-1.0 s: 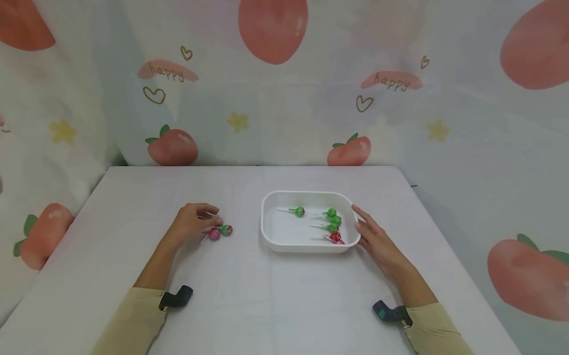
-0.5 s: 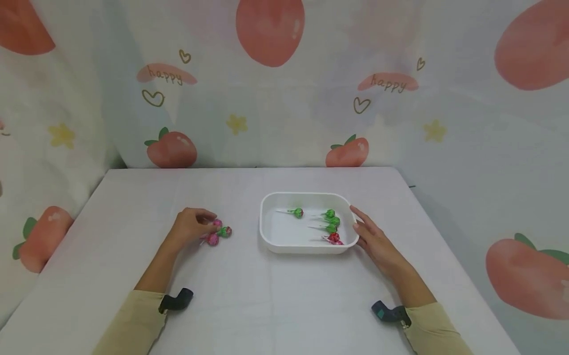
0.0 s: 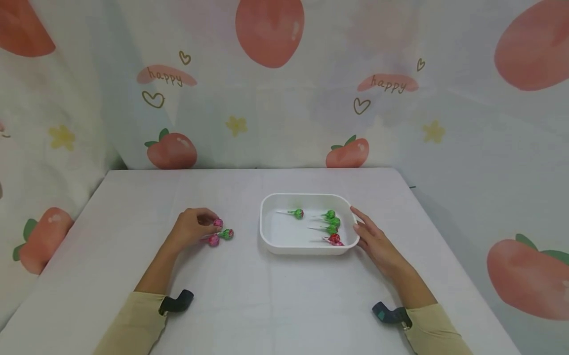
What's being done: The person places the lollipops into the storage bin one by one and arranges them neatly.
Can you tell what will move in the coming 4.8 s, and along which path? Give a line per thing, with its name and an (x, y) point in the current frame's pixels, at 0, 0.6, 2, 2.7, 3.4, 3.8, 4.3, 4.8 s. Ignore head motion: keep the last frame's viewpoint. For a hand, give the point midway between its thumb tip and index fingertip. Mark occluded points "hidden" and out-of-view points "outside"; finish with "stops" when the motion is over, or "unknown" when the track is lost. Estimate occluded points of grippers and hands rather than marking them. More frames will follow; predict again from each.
pink lollipop: (218, 224) (219, 219) (256, 205) (283, 208) (297, 213) (299, 215) (300, 219) (300, 220)
left hand: (230, 224) (231, 221) (268, 206) (294, 209) (307, 213) (310, 216) (310, 220) (311, 220)

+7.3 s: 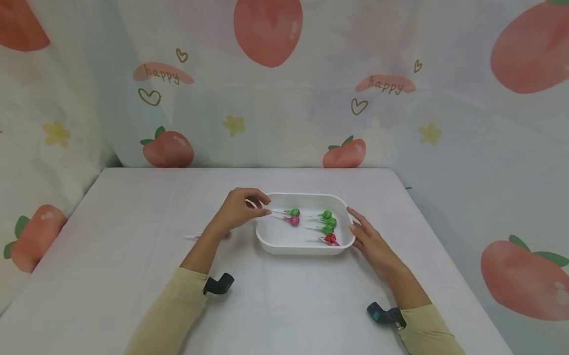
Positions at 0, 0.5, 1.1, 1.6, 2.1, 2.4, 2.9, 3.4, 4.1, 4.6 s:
green and red lollipop: (223, 233) (223, 233) (223, 233) (223, 232) (224, 231) (225, 227) (227, 218) (234, 211) (252, 205) (268, 208)
left hand: (279, 208) (253, 219) (234, 231) (235, 233) (236, 233) (238, 229) (240, 220) (248, 213) (264, 208) (280, 211)

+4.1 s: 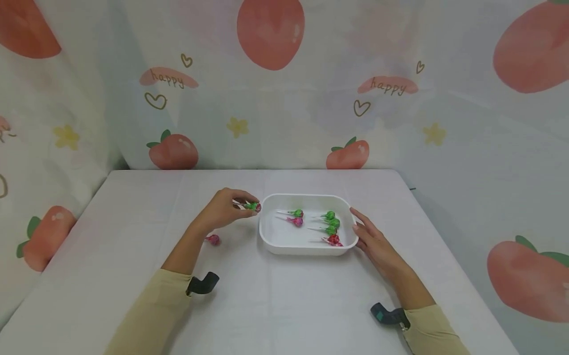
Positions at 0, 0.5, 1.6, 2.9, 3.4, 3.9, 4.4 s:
green and red lollipop: (255, 206) (271, 209) (292, 216) (298, 225) (297, 229) stops
left hand: (267, 209) (283, 211) (304, 219) (309, 225) stops

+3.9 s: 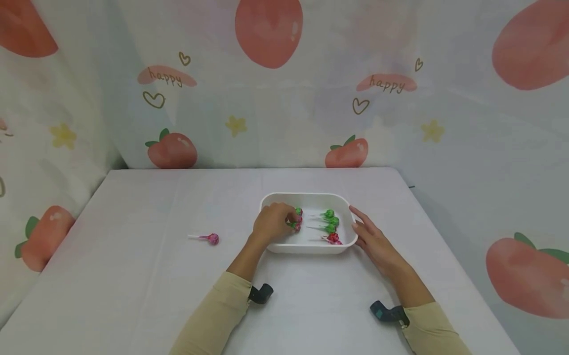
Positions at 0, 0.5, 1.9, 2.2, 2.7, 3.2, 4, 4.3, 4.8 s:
pink lollipop: (213, 239) (213, 239) (213, 239) (213, 239) (213, 239) (213, 239) (213, 239) (213, 238) (219, 226)
left hand: (305, 226) (307, 227) (289, 217) (269, 218) (242, 230) (229, 238) (225, 240) (227, 238) (231, 227)

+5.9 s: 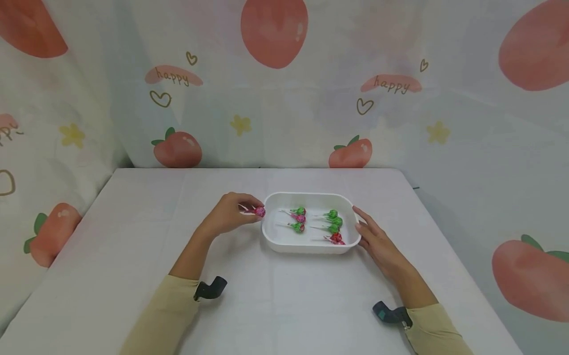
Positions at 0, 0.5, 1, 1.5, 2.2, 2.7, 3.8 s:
pink lollipop: (260, 211) (278, 217) (290, 219) (300, 227) (304, 233) (301, 231) (299, 236)
left hand: (273, 213) (289, 218) (301, 221) (312, 227) (315, 236) (312, 234) (309, 236)

